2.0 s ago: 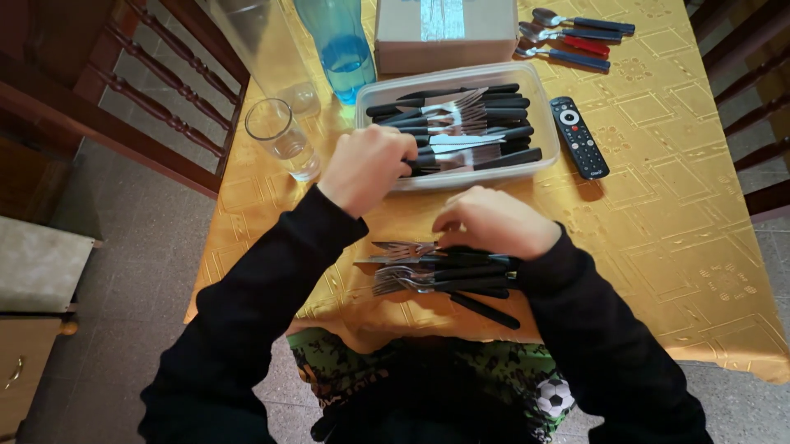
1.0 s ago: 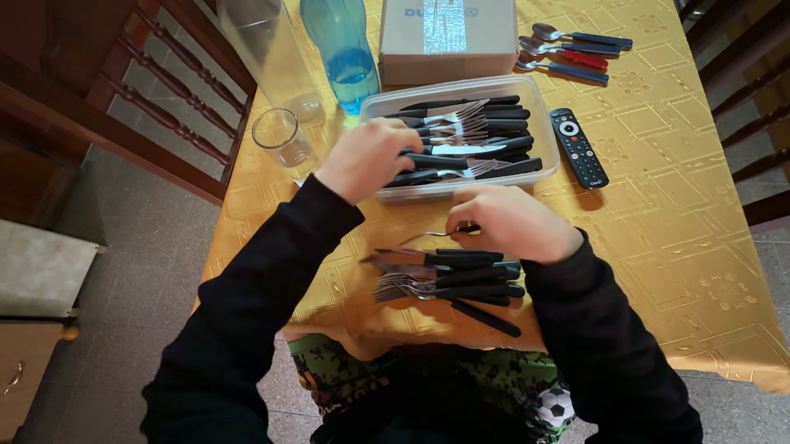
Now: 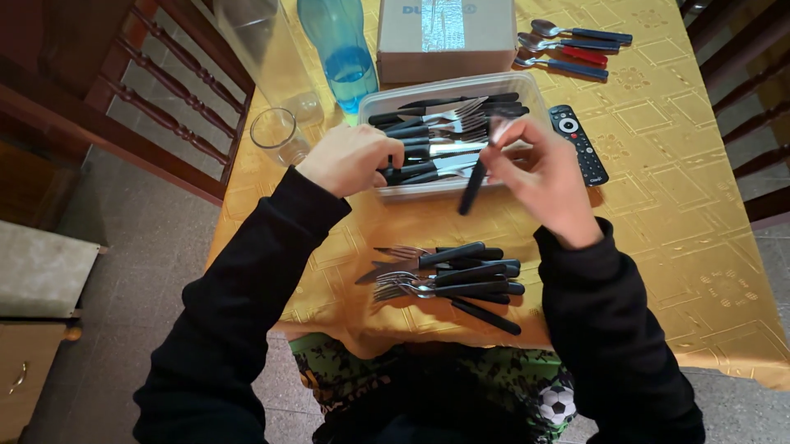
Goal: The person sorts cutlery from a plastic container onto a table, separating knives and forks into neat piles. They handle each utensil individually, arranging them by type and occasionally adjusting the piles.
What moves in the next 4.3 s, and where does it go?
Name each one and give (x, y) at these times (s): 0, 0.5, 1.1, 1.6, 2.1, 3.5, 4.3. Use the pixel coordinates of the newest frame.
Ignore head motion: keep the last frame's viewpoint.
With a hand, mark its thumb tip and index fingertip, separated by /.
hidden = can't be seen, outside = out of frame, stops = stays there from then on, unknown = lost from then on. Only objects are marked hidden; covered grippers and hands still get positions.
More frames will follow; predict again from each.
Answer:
black-handled fork: (483, 164) (483, 145) (441, 153) (437, 152) (437, 152) hidden hidden
black-handled knife: (422, 261) (422, 261) (422, 261) (421, 261) (430, 209) (428, 108) (427, 108)
black-handled fork: (434, 253) (434, 253) (434, 253) (434, 253) (434, 253) (434, 253) (440, 227)
left hand: (379, 187)/(391, 167) (437, 164)/(436, 147) (407, 163)/(408, 161) (415, 164)/(413, 154) (373, 89)/(382, 92) (394, 109)/(396, 115) (390, 99)/(390, 105)
right hand: (484, 160)/(490, 151) (468, 151)/(480, 152) (498, 125)/(520, 116) (431, 263)/(435, 249) (443, 224)/(442, 218) (437, 243)/(441, 233) (442, 232)/(440, 236)

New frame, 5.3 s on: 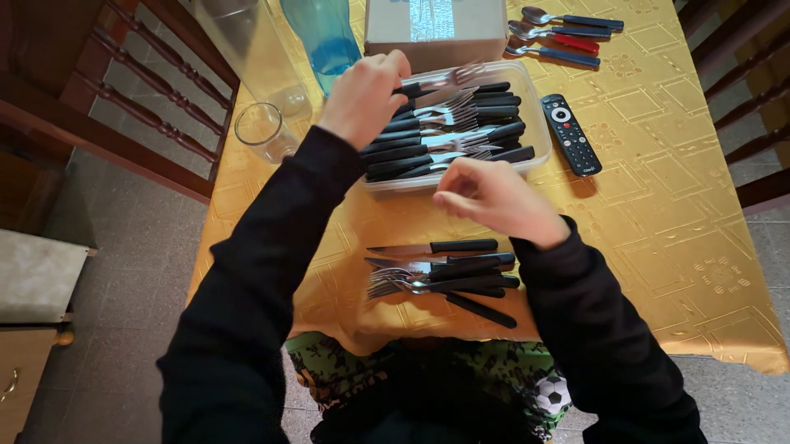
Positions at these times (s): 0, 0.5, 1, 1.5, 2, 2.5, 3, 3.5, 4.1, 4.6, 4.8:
black-handled fork: (426, 85) (421, 94) (418, 99) (418, 99) hidden hidden hidden hidden hidden hidden hidden
black-handled knife: (432, 247) (432, 247) (430, 243) (470, 155) (435, 132) (430, 143) (429, 144) (427, 146) hidden hidden hidden
black-handled fork: hidden hidden hidden (434, 271) (434, 271) (434, 271) (434, 271) (436, 263) (434, 148) (445, 122) (426, 119)
left hand: (406, 98)/(401, 79) (395, 88)/(401, 94) (404, 92)/(404, 101) (427, 172)/(423, 159) (400, 150)/(398, 138) (399, 180)/(409, 167) (389, 179)/(402, 173) (392, 134)/(390, 135) (357, 114)/(361, 116) (414, 147)/(418, 133) (396, 135)/(401, 120)
right hand: (434, 201)/(443, 200) (433, 237)/(433, 230) (438, 248)/(436, 245) (452, 169)/(456, 159) (445, 221)/(458, 221) (450, 248)/(452, 240) (440, 280)/(439, 258) (454, 258)/(447, 259) (453, 169)/(442, 164) (444, 177)/(445, 169) (443, 210)/(442, 204)

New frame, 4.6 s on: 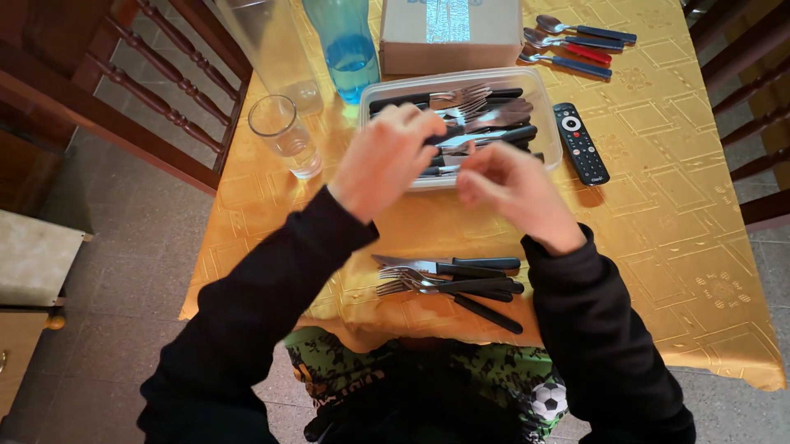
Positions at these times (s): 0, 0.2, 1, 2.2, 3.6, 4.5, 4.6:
black-handled fork: (463, 127) (442, 123) (432, 128) hidden hidden hidden hidden
black-handled knife: (439, 268) (439, 268) (438, 267) (448, 98) (435, 113) (435, 113) hidden
black-handled fork: (446, 286) (446, 286) (446, 286) (446, 286) (442, 275) (461, 143) (444, 115)
left hand: (430, 150)/(435, 137) (411, 138)/(416, 122) (402, 133)/(401, 135) (421, 121)/(419, 103) (404, 117)/(410, 125) (435, 159)/(437, 148) (429, 126)/(432, 119)
right hand: (460, 181)/(460, 174) (455, 214)/(454, 209) (444, 272)/(445, 262) (451, 191)/(450, 192) (444, 279)/(443, 271) (462, 175)/(467, 168) (451, 193)/(458, 190)

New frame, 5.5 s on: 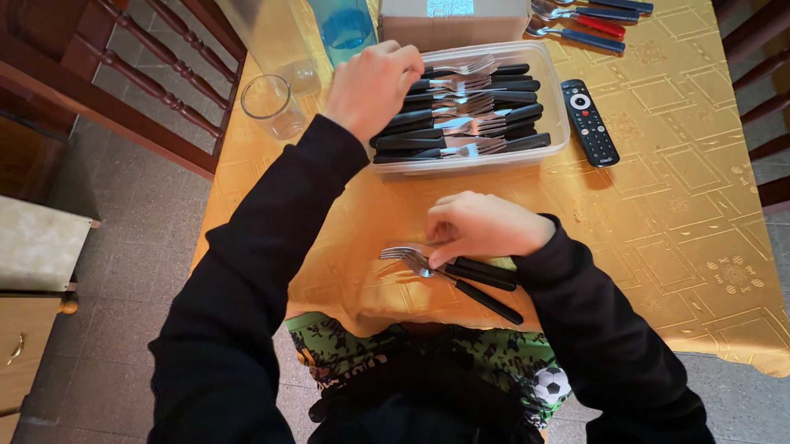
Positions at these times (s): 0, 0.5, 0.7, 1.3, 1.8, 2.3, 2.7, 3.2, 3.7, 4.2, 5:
black-handled fork: (448, 268) (438, 260) (438, 253) (452, 173) (453, 97) (443, 113) (440, 117) hidden hidden hidden hidden
black-handled fork: (460, 285) (460, 285) (460, 285) (460, 285) (460, 285) (460, 285) (460, 275) (477, 271) (452, 145) (437, 139) (437, 144)
left hand: (411, 66)/(414, 77) (399, 97)/(403, 102) (391, 103)/(398, 107) (445, 161)/(429, 153) (415, 105)/(422, 99) (408, 124)/(411, 126) (397, 153)/(400, 149) (394, 145)/(397, 147) (435, 161)/(423, 147) (408, 155)/(404, 142) (403, 142)/(413, 141)
right hand: (431, 268)/(439, 241) (412, 253)/(422, 244) (419, 249)/(423, 249) (472, 146)/(479, 143) (580, 81)/(589, 79) (498, 131)/(494, 138) (432, 257)/(441, 234) (429, 232)/(425, 223) (512, 111)/(529, 115) (547, 88)/(561, 92) (446, 241)/(454, 228)

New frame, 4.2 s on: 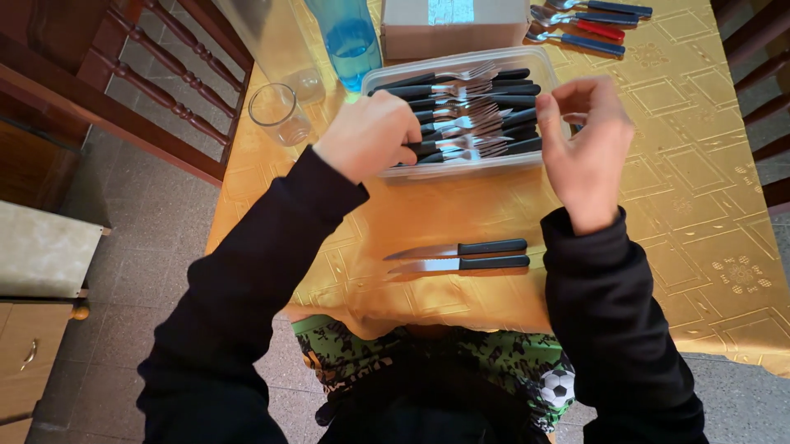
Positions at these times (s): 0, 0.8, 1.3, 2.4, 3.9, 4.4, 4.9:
black-handled knife: (457, 249) (457, 249) (454, 228) (476, 127) (432, 82) stops
black-handled knife: (459, 264) (459, 264) (459, 264) (459, 264) (459, 260) (454, 192) (482, 145)
left hand: (411, 161)/(406, 148) (406, 147)/(416, 147) (401, 121)/(402, 126) (432, 129)/(442, 124) (397, 83)/(431, 69) (412, 65)/(429, 58) (447, 172)/(445, 155)
right hand: (544, 94)/(558, 96) (449, 244)/(457, 232) (460, 232)/(458, 226) (477, 141)/(470, 137) (450, 267)/(448, 254) (452, 195)/(464, 185) (480, 140)/(480, 142)

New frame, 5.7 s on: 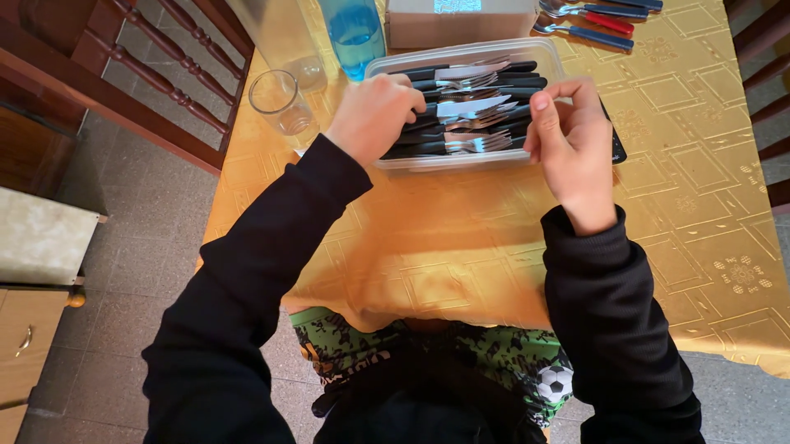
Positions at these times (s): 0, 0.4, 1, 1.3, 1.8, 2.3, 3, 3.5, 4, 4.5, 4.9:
clear drinking glass: (285, 109) (285, 109) (284, 116) (289, 117) (513, 392) outside outside outside (517, 423) (515, 402) (521, 390)
left hand: (404, 111)/(418, 112) (370, 126)/(370, 146) (314, 119)/(250, 91) (332, 132)/(282, 99) outside/(507, 281) outside outside outside outside outside outside
right hand: (540, 96)/(544, 105) (552, 121)/(533, 151) (524, 110)/(542, 174) (521, 113)/(535, 167) (504, 123)/(531, 164) (481, 146)/(514, 177) (464, 153)/(503, 179) stops

